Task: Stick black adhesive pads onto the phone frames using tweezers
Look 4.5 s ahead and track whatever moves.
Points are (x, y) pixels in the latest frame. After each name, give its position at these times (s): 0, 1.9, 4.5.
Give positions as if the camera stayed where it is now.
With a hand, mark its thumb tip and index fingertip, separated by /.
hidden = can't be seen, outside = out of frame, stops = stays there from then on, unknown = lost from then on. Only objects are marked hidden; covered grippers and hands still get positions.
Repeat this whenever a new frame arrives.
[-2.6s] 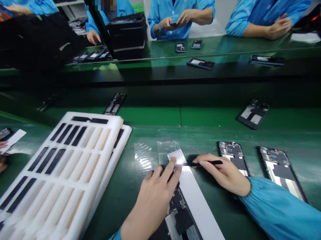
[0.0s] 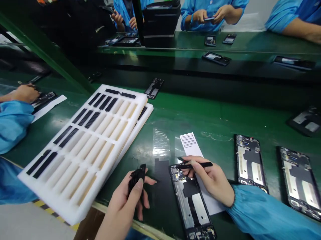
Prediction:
left hand: (145, 179)/(150, 176) (183, 221)/(198, 196) (138, 190)/(156, 174)

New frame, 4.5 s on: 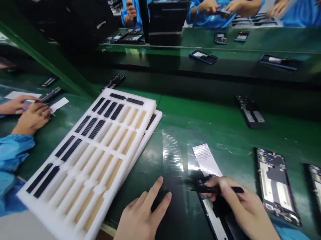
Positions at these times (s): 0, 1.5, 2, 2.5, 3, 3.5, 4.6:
black tweezers: (218, 190) hidden hidden hidden (240, 164) (241, 164) (241, 178)
black die-cut adhesive pads: hidden (171, 203) (171, 201) (164, 189) hidden hidden (176, 168)
left hand: (149, 211)/(169, 193) (163, 186)/(185, 194) (170, 189)/(187, 193) (170, 181)/(176, 176) (187, 187)/(205, 168) (193, 176)/(206, 161) (188, 167)/(185, 156)

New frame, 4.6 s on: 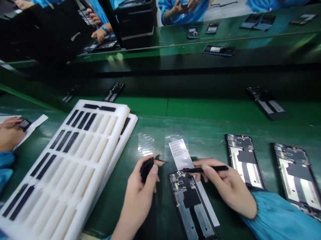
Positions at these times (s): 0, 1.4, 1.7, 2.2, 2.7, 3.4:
black tweezers: (205, 169) (214, 169) (214, 172) (197, 128) (191, 130) (189, 131)
black die-cut adhesive pads: (146, 169) (145, 205) (149, 215) hidden hidden hidden
left hand: (157, 167)/(157, 157) (148, 212)/(158, 192) (153, 219)/(164, 200) (150, 165)/(168, 147) (154, 154)/(170, 138) (160, 148)/(168, 137)
right hand: (203, 164)/(199, 180) (211, 163)/(204, 177) (212, 166)/(206, 181) (195, 119)/(191, 126) (190, 124)/(185, 130) (190, 127)/(184, 132)

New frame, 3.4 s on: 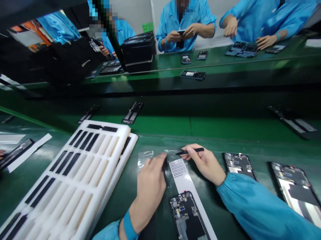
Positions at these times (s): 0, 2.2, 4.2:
left hand: (160, 169)/(168, 156) outside outside

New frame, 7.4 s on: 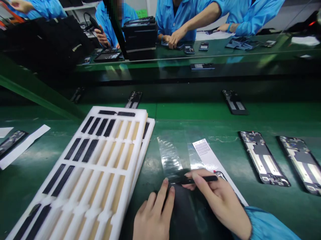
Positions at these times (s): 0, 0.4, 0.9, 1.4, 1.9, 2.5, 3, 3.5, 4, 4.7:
black tweezers: (195, 181) (237, 203) (249, 207) (290, 216) (234, 145) (216, 125) (212, 129) (218, 126) (230, 137) (242, 141)
black die-cut adhesive pads: hidden (191, 213) (204, 215) (194, 207) hidden hidden hidden (185, 141) (203, 147) (207, 150)
left hand: (160, 207)/(173, 189) (197, 209)/(204, 202) (213, 212)/(216, 202) (194, 191)/(198, 188) (188, 182)/(203, 162) (178, 153)/(189, 137) (177, 154)/(191, 139) (190, 141)/(191, 140) (209, 147)/(214, 148) (211, 150)/(221, 153)
right hand: (195, 176)/(186, 178) (235, 196)/(215, 197) (245, 201)/(224, 199) (280, 199)/(258, 194) (234, 142)/(225, 148) (214, 120)/(207, 129) (211, 126)/(205, 131) (219, 122)/(209, 127) (228, 135)/(217, 139) (238, 137)/(226, 140)

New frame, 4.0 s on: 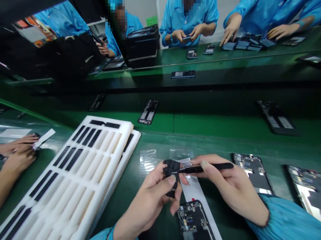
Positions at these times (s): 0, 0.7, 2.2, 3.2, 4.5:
black tweezers: (203, 168) (211, 178) (213, 168) (213, 176) (206, 211)
black die-cut adhesive pads: (172, 175) (174, 180) hidden hidden (145, 228)
left hand: (177, 176)/(184, 177) (177, 181)/(189, 186) (170, 192)/(189, 177) (173, 193)/(189, 177) (146, 233)/outside
right hand: (202, 165)/(190, 167) (207, 173)/(194, 172) (208, 169)/(202, 172) (208, 176)/(202, 179) (202, 206)/(192, 207)

